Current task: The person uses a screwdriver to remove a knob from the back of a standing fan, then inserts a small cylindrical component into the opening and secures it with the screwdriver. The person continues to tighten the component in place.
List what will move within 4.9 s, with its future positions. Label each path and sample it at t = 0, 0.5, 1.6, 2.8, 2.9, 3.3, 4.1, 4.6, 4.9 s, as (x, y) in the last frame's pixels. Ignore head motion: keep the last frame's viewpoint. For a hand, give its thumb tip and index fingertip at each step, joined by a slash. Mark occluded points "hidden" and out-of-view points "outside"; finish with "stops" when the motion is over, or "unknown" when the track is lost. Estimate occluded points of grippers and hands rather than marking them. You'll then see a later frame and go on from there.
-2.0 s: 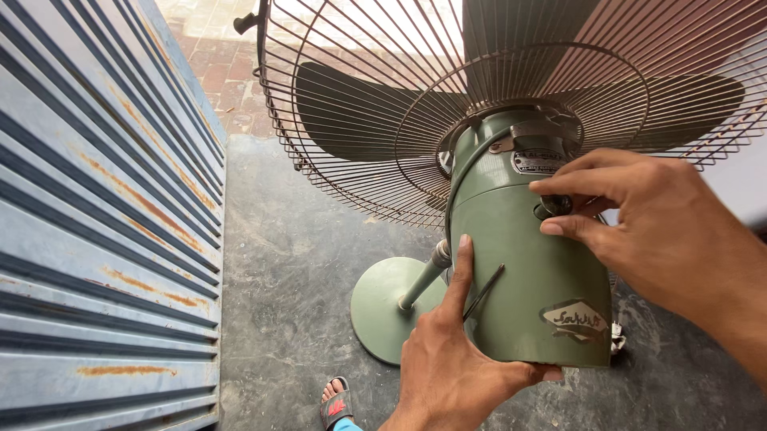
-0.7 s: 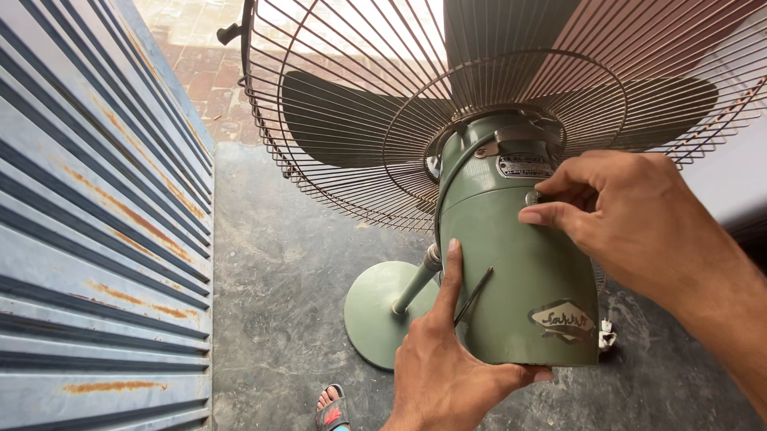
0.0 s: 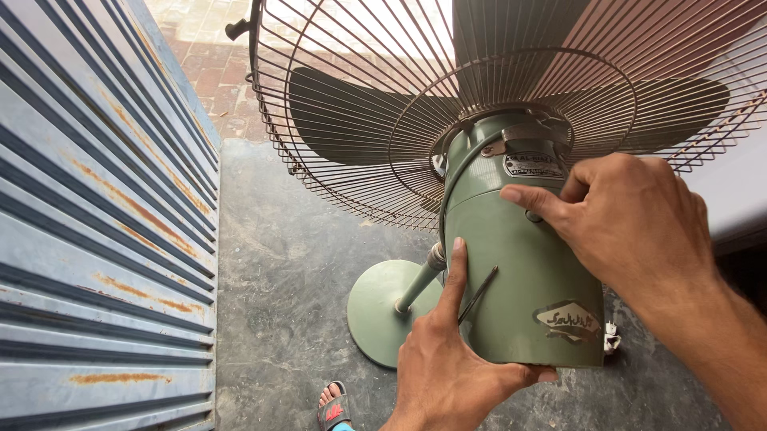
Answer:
round green fan knob: (535, 213) (538, 212) (538, 196) (549, 199) (545, 193) (548, 196) (556, 202) stops
left hand: (550, 380)/(448, 241) (554, 379)/(450, 236) (553, 376)/(447, 236) (542, 379)/(453, 239) (542, 379)/(452, 237) (548, 388)/(462, 239) (543, 372)/(467, 243) (556, 365)/(474, 247) (547, 353)/(476, 255)
right hand: (530, 211)/(584, 225) (533, 208)/(580, 215) (531, 209)/(553, 195) (533, 220)/(533, 189) (538, 201)/(540, 183) (493, 146)/(492, 173) (516, 73)/(507, 117) (515, 106)/(513, 145) (554, 166)/(575, 173)

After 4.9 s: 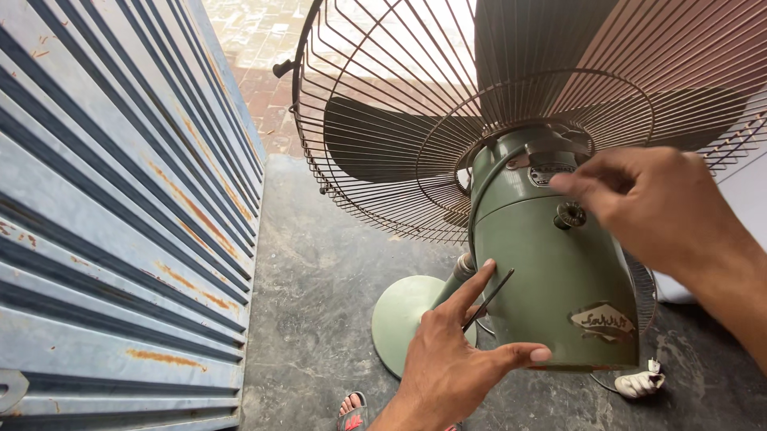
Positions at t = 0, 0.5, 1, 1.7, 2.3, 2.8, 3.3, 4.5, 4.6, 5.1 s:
round green fan knob: (570, 215) (566, 219) hidden hidden hidden hidden (559, 226) (564, 247) (564, 245) (558, 240)
thin black-handled screwdriver: (485, 303) (478, 300) (483, 299) (490, 304) (490, 309) (495, 233) (526, 229) stops
left hand: (551, 364)/(487, 268) (545, 354)/(484, 276) (559, 378)/(472, 261) (549, 393)/(484, 252) (545, 401)/(486, 257) (536, 238)/(535, 212) (557, 221)/(556, 212) (570, 231)/(561, 232) (557, 230)/(559, 232) (557, 226)/(557, 234)
right hand: (563, 183)/(585, 191) (566, 238)/(553, 221) (529, 225)/(574, 219) (542, 229)/(595, 244) (545, 241)/(602, 257) (550, 244)/(586, 255) (543, 238)/(555, 218) (547, 256)/(569, 253) (562, 261)/(565, 230) (551, 264)/(568, 234)

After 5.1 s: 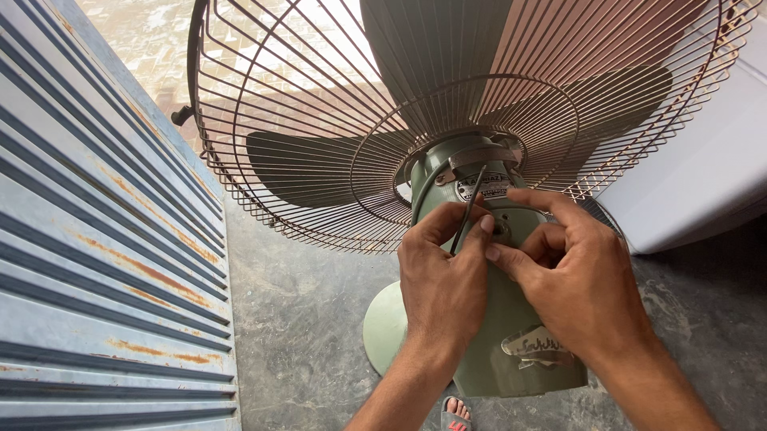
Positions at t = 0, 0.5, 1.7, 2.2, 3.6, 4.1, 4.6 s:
thin black-handled screwdriver: (464, 221) (462, 218) (460, 207) (467, 193) (458, 199) stops
left hand: (487, 217)/(492, 224) (490, 212)/(493, 221) (468, 207)/(484, 208) (457, 199)/(485, 216) (430, 188)/(481, 211) stops
right hand: (499, 252)/(510, 219) (497, 250)/(528, 223) (488, 239)/(492, 184) (481, 243)/(489, 211) (480, 240)/(497, 214) (479, 234)/(533, 219) (483, 230)/(531, 248)

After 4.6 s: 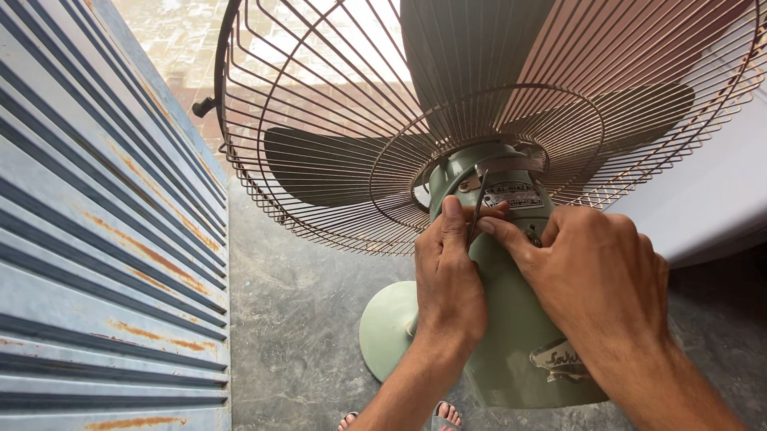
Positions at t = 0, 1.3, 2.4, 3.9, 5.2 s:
right hand: (503, 244)/(552, 267) (503, 249)/(546, 268) (501, 255)/(478, 227) (526, 253)/(497, 222) (516, 237)/(547, 214)

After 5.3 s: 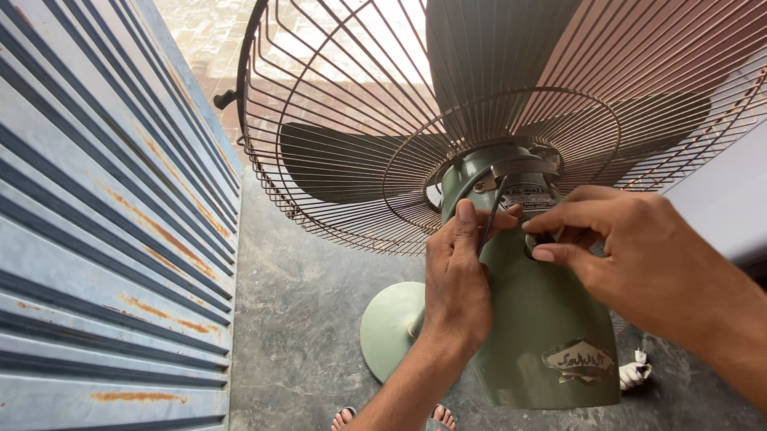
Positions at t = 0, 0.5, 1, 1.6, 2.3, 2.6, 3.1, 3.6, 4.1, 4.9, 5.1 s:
round green fan knob: (538, 241) (537, 242) (536, 237) (544, 238) (555, 240) (552, 243) (547, 249) (543, 254) (548, 254) (565, 244) (554, 241)
right hand: (516, 245)/(525, 217) (519, 251)/(540, 236) (522, 251)/(546, 237) (517, 244)/(556, 255) (516, 250)/(538, 228) (519, 246)/(567, 269) (520, 241)/(563, 264) (524, 248)/(567, 268) (525, 249)/(556, 251) (527, 245)/(553, 224) (526, 251)/(557, 244)

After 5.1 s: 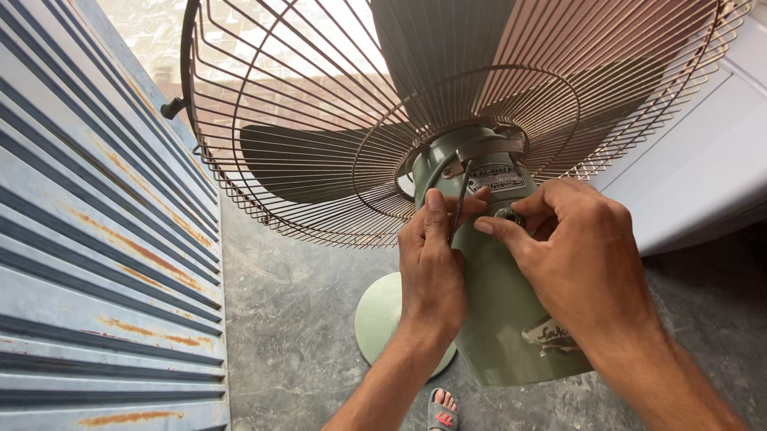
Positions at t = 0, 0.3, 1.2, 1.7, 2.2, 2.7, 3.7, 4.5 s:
round green fan knob: (509, 219) (490, 218) (490, 218) (490, 218) (481, 220) (476, 214) (480, 217) (495, 213)
thin black-handled screwdriver: (458, 210) (387, 241) (408, 282) (404, 254) (405, 243) stops
left hand: (430, 187)/(483, 212) (429, 228)/(406, 221) (423, 238)/(433, 271) (445, 228)/(437, 263) (454, 227)/(446, 258) (451, 221)/(444, 252) (457, 218)/(446, 248) (458, 219)/(443, 246)
right hand: (491, 233)/(522, 223) (544, 225)/(578, 211) (525, 221)/(511, 231) (526, 218)/(512, 229) (473, 234)/(477, 208) (472, 230)/(483, 203) (479, 223)/(479, 197) (475, 228)/(519, 224)

